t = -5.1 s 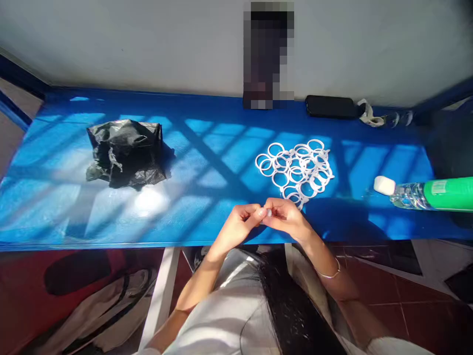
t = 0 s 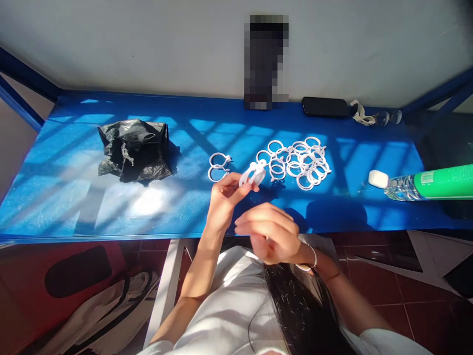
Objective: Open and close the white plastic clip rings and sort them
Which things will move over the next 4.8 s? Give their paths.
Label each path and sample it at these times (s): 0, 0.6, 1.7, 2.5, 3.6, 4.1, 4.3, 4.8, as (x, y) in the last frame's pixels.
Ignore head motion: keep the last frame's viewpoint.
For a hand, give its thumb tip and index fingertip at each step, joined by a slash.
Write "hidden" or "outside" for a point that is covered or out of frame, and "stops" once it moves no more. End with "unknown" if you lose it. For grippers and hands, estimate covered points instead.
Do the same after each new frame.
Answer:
small bunch of white clip rings: (253, 176) (258, 185) (268, 201) (282, 199) (208, 162) stops
white plastic clip ring: (264, 158) (264, 158) (264, 158) (264, 158) (264, 158) (261, 159) (253, 172) (263, 183)
left hand: (254, 182)/(253, 186) (262, 187)/(264, 198) (270, 205)/(273, 216) (278, 192)/(259, 213) (224, 166)/(222, 155) (254, 178)/(265, 168) (252, 177)/(253, 176) (263, 181)/(258, 193)
right hand: (260, 210)/(248, 208) (265, 182)/(252, 180) (267, 199)/(255, 191) (293, 205)/(291, 204) unknown

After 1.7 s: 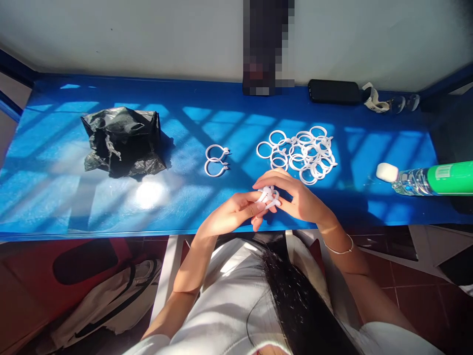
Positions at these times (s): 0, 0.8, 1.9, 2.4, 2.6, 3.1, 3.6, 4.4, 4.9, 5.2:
small bunch of white clip rings: (268, 197) (284, 197) (203, 155) stops
white plastic clip ring: (264, 150) (264, 150) (264, 150) (262, 151) (253, 165) (263, 179) (272, 189) (220, 133) (208, 130) (208, 130)
white plastic clip ring: (279, 161) (279, 161) (279, 161) (279, 161) (279, 161) (279, 161) (279, 161) (281, 162) (277, 157) (271, 168)
left hand: (271, 204)/(273, 214) (280, 192)/(259, 212) (221, 160)/(218, 148) (253, 172)/(265, 161) (252, 171)/(253, 170) (264, 177)/(258, 190) (277, 180)/(251, 200) (227, 141)/(224, 149) (242, 152)/(241, 148) (268, 180)/(262, 176)
right hand: (268, 195)/(254, 187) (296, 205)/(293, 201) unknown

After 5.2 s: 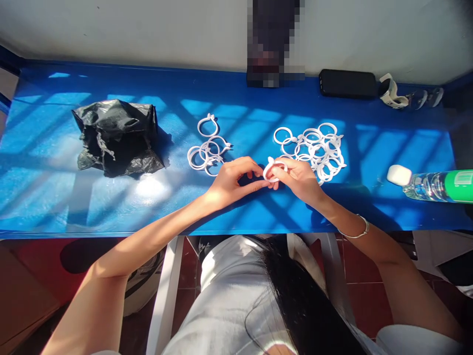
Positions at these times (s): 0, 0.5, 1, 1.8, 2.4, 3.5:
white plastic clip ring: (275, 172) (272, 177) (275, 187) (223, 146) (215, 149) hidden
white plastic clip ring: hidden (290, 163) (290, 163) (286, 165) (264, 185) (244, 150)
left hand: (271, 184)/(265, 179) (270, 178)/(263, 180) (277, 183)/(247, 193) (233, 145)/(230, 149) (270, 184)/(264, 181) (249, 158)/(244, 167)
right hand: (268, 169)/(267, 179) (274, 172)/(270, 183) (272, 183)/(281, 193) (286, 170)/(289, 173) (266, 186)/(264, 188) (295, 146)/(284, 134)

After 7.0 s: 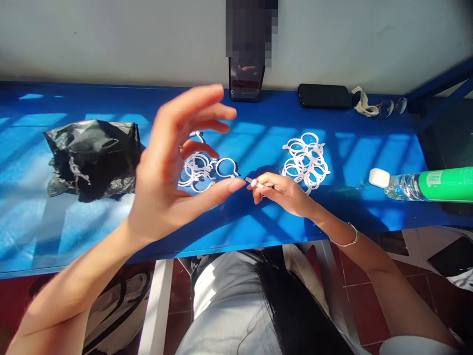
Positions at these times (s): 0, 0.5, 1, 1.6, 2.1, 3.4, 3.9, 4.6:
white plastic clip ring: (260, 184) (257, 203) (210, 164) (200, 159) hidden hidden hidden hidden
white plastic clip ring: hidden (260, 189) (260, 189) (253, 201) (254, 202) (222, 158) stops
white plastic clip ring: hidden hidden hidden hidden (293, 148) (292, 150) (253, 197) (251, 209)
left hand: (246, 188)/(241, 129) (260, 202)/(246, 201) (222, 164)/(222, 168) (255, 198)/(251, 194) (254, 203)/(246, 209) (227, 172)/(233, 162) (254, 203)/(253, 201) (255, 215)/(247, 221)
right hand: (257, 188)/(247, 191) (259, 201)/(266, 215) (262, 177)/(269, 176) (250, 194)/(251, 194) (252, 207)/(256, 207) (286, 150)/(287, 153) (253, 198)/(255, 198) (256, 203)/(268, 209)

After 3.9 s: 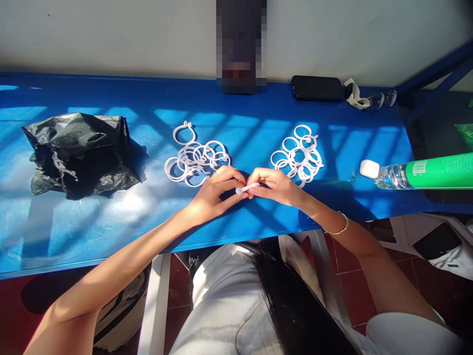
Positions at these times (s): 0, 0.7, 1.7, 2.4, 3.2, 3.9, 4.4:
white plastic clip ring: (248, 188) (247, 199) (220, 144) (229, 137) stops
white plastic clip ring: (303, 133) (303, 133) (302, 133) (287, 138) (249, 199) (223, 162) (204, 137)
left hand: (249, 195)/(248, 194) (250, 206)/(242, 213) (216, 165)/(225, 154) (225, 170)/(236, 153) (255, 204)/(251, 209) (218, 162)/(224, 168) (213, 158)/(217, 147)
right hand: (247, 190)/(250, 191) (251, 195)/(263, 200) (318, 137)/(303, 128) (288, 144)/(288, 146) (248, 193)/(260, 199) (266, 157)/(263, 153) (259, 171)/(261, 173)

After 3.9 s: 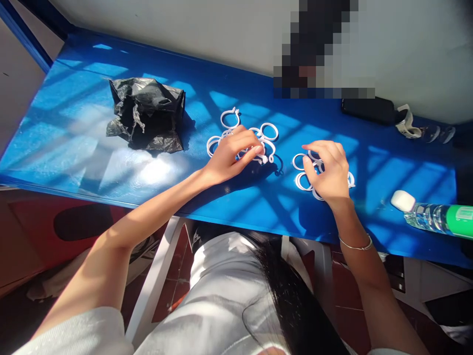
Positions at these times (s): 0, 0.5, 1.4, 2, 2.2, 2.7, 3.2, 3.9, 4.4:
white plastic clip ring: (265, 150) (249, 125) (250, 119) stops
white plastic clip ring: (300, 162) (294, 163) (279, 175) (278, 176) (258, 145) (252, 132) (256, 135) stops
white plastic clip ring: hidden hidden (287, 175) (301, 181) (309, 182) (309, 182) (309, 182) (309, 182) hidden
white plastic clip ring: (317, 152) (317, 152) (317, 152) (317, 152) (317, 152) (301, 156) (296, 164) (286, 171) (290, 187)
left hand: (263, 148)/(261, 157) (252, 146)/(257, 137) (281, 176)/(274, 186) (282, 179)/(251, 186) (266, 159)/(253, 168) (246, 139)/(252, 133) (250, 142)/(250, 140) (282, 174)/(277, 170) (297, 181)/(273, 193)
right hand: (303, 157)/(300, 154) (290, 170)/(290, 173) (285, 180)/(277, 183) (309, 168)/(290, 192) (301, 158)/(296, 155) (297, 160)/(298, 164) (294, 166)/(294, 170) (291, 176)/(280, 172) (295, 180)/(280, 165)

